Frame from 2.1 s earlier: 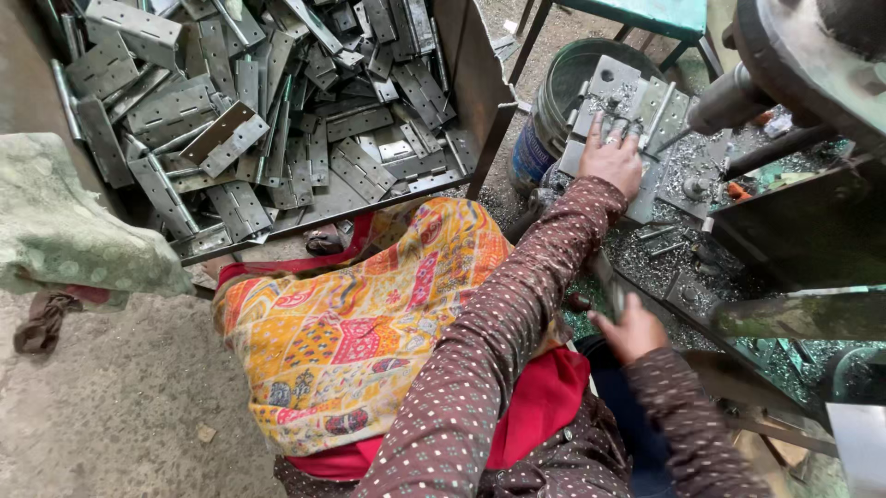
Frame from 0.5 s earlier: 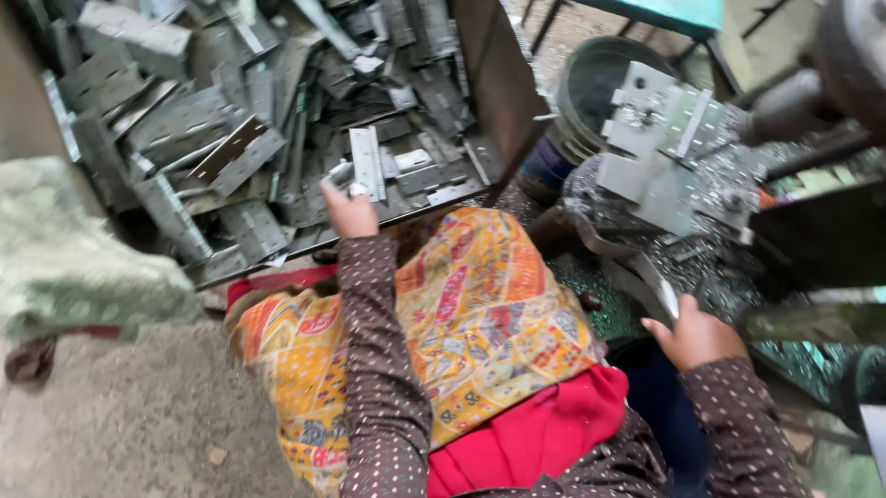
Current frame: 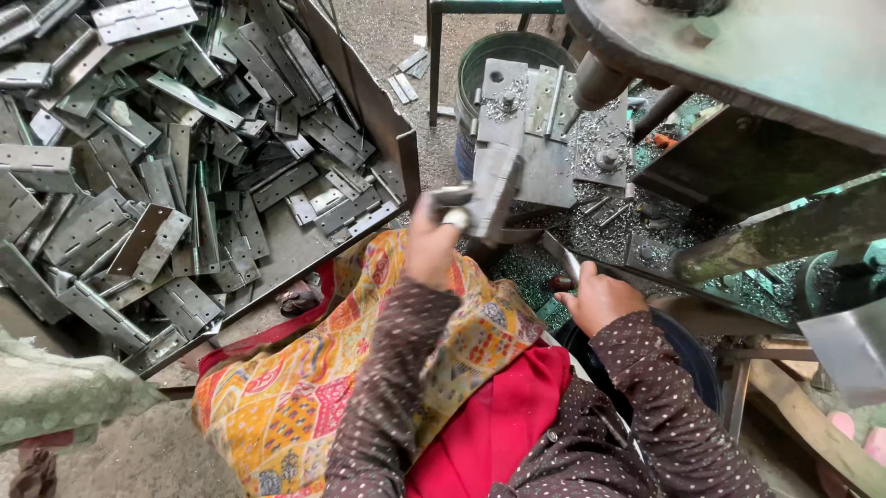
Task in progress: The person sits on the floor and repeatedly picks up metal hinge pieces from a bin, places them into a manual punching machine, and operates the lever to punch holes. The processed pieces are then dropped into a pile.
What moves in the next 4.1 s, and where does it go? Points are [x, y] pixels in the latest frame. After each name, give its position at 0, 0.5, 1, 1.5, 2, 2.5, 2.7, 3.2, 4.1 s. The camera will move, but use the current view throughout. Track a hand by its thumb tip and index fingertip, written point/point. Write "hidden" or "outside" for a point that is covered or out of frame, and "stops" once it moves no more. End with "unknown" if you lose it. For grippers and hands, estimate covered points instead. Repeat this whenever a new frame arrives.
metal machine lever handle: [569, 263] [572, 262] [557, 292] [555, 289] [561, 279] [558, 287] [560, 282] [562, 283] [573, 265]
steel hinge: [496, 191] [553, 173] [553, 160] [550, 127] [556, 124] [556, 122] [555, 121] [551, 100] [552, 164]
left hand: [463, 215]/[463, 192] [543, 207]/[539, 195] [543, 198]/[539, 187] [544, 172]/[540, 163] [547, 165]/[545, 160] [545, 162]/[545, 156] [543, 167]/[543, 163] [545, 147]/[541, 150] [551, 214]/[543, 204]
right hand: [560, 295]/[591, 283] [561, 304]/[594, 284] [546, 322]/[570, 310] [549, 313]/[572, 303] [553, 306]/[580, 296] [549, 310]/[574, 304] [548, 309]/[574, 295] [550, 313]/[576, 302] [573, 273]/[595, 249]

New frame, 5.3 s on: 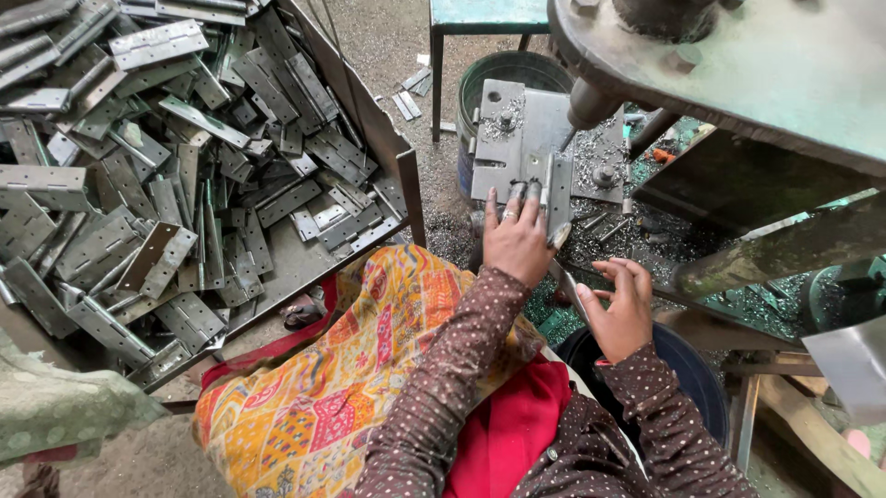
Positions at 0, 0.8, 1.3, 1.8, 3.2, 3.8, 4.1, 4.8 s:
steel hinge: [548, 191] [545, 149] [555, 135] [553, 117] [544, 115] stops
steel hinge with a dark leaf: [158, 260] [158, 260] [158, 260] [158, 260] [158, 260] [158, 260] [143, 268] [189, 291]
left hand: [559, 230]/[534, 205] [536, 181]/[536, 170] [547, 176]/[546, 171] [549, 165]/[543, 166] [299, 203]/[275, 195] [291, 211]/[273, 193] [201, 237]/[148, 222] [191, 279]/[178, 291]
right hand: [581, 287]/[595, 266] [553, 316]/[581, 303] [558, 314]/[587, 300] [562, 306]/[591, 298] [556, 313]/[575, 308] [563, 314]/[581, 311] [573, 312]/[592, 307] [546, 296]/[569, 292]

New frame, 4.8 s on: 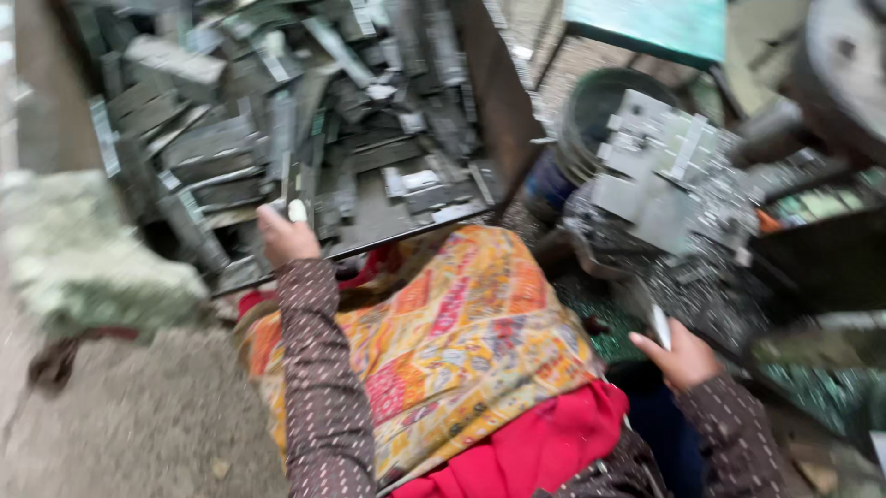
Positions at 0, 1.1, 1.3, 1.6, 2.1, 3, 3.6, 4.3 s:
metal machine lever handle: [660, 325] [658, 326] [633, 339] [642, 332] [636, 332] [628, 340] [679, 340] [677, 337]
steel hinge with a dark leaf: [284, 214] [677, 216] [676, 213] [668, 219] [678, 193] [697, 153] [674, 248] [651, 195]
left hand: [297, 205]/[281, 212] [663, 246]/[664, 233] [662, 239]/[660, 225] [658, 243]/[653, 236] [665, 233]/[652, 228] [673, 197]/[664, 201] [664, 275]/[669, 251] [666, 225]/[669, 199]
right hand: [634, 334]/[656, 338] [633, 346]/[668, 349] [617, 352]/[646, 353] [621, 352]/[658, 341] [615, 355]/[643, 347] [611, 363]/[642, 348] [688, 329]/[717, 313] [691, 329]/[720, 313]

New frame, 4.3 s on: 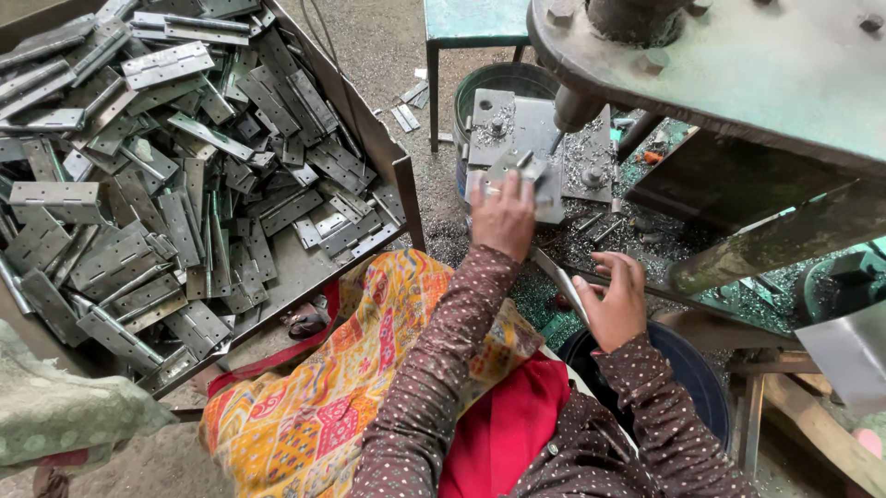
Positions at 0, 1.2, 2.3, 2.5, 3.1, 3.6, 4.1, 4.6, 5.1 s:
metal machine lever handle: [569, 290] [557, 295] [554, 300] [557, 297] [555, 307] [575, 292] [584, 289] [559, 284] [560, 285]
steel hinge with a dark leaf: [514, 172] [539, 159] [542, 140] [544, 139] [530, 123] stops
tarnished steel hinge: hidden hidden hidden hidden hidden hidden [194, 284] [277, 277] [297, 267]
left hand: [528, 195]/[523, 171] [530, 185]/[526, 175] [534, 187]/[530, 183] [535, 188]/[530, 188] [528, 184]/[525, 184] [258, 261]/[240, 257] [205, 292]/[202, 291] [271, 297]/[271, 293] [311, 292]/[304, 277]
right hand: [578, 280]/[596, 257] [549, 319]/[575, 304] [547, 322]/[572, 311] [545, 321]/[572, 308] [542, 333]/[568, 334] [560, 318]/[591, 305] [567, 311]/[591, 301] [545, 307]/[570, 302] [545, 307]/[571, 300]

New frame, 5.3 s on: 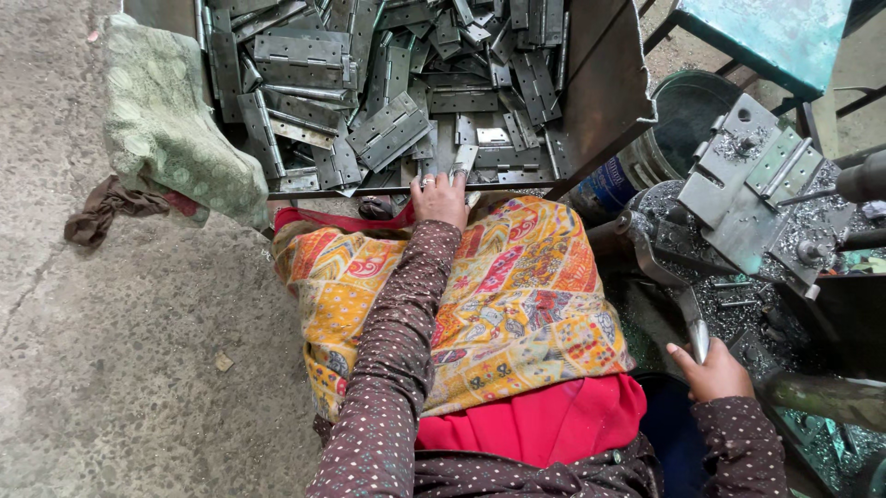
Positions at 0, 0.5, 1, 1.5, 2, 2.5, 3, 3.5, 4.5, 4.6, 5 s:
metal machine lever handle: [698, 336] [698, 337] [698, 339] [698, 345] [719, 397] [719, 397] [719, 397] [717, 382] [662, 347] stops
tarnished steel hinge: [462, 163] [460, 166] [454, 162] [509, 180] [738, 351] [717, 356] [696, 349] [753, 249] [771, 228] [775, 226] [776, 205]
left hand: [467, 204]/[459, 177] [457, 196]/[448, 169] [436, 181]/[435, 166] [479, 188]/[481, 167] [705, 362]/[739, 361] [696, 367]/[707, 342] [692, 358]/[704, 328] [728, 279]/[717, 252] [739, 253]/[740, 242] [735, 253]/[733, 242] [754, 232]/[744, 223]
right hand: [671, 346]/[696, 356] [672, 347]/[701, 356] [669, 349]/[694, 358] [683, 344]/[714, 334] [766, 362]/[730, 349] [735, 360]/[723, 350] [734, 355]/[723, 343] [745, 354]/[731, 340] [641, 361]/[672, 357] [637, 365]/[675, 354] [646, 355]/[677, 360]

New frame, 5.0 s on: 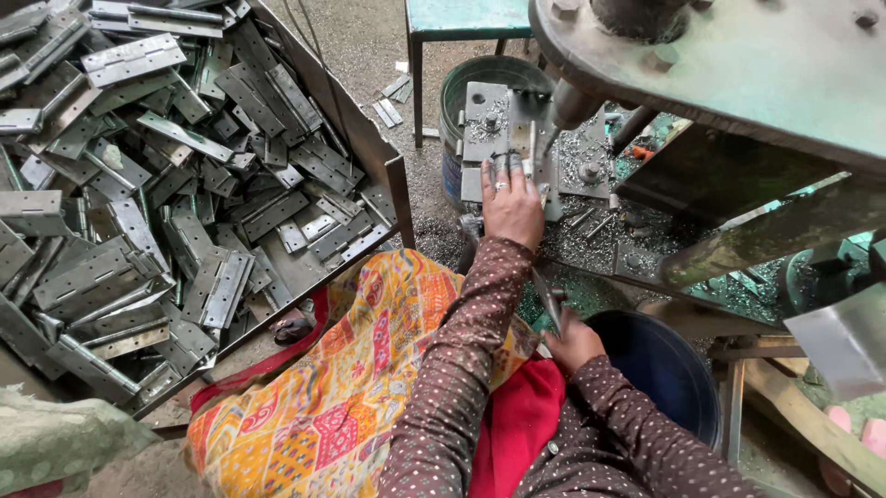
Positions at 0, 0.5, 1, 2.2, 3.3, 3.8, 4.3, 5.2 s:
metal machine lever handle: [550, 304] [550, 300] [556, 296] [569, 297] [547, 306] [550, 308] [552, 302] [561, 288]
tarnished steel hinge: [533, 156] [533, 142] [534, 129] [504, 180] [538, 192] [536, 167] [543, 143] [537, 137]
left hand: [532, 186]/[524, 181] [530, 177]/[528, 165] [528, 169]/[526, 169] [558, 181]/[559, 167] [532, 217]/[527, 199] [523, 207]/[521, 200] [535, 184]/[530, 183] [529, 189]/[525, 188]
right hand: [541, 324]/[566, 310] [540, 326]/[564, 309] [545, 323]/[573, 307] [583, 281]/[603, 263] [540, 339]/[565, 311] [538, 338]/[563, 319] [543, 327]/[565, 318] [548, 318]/[575, 304]

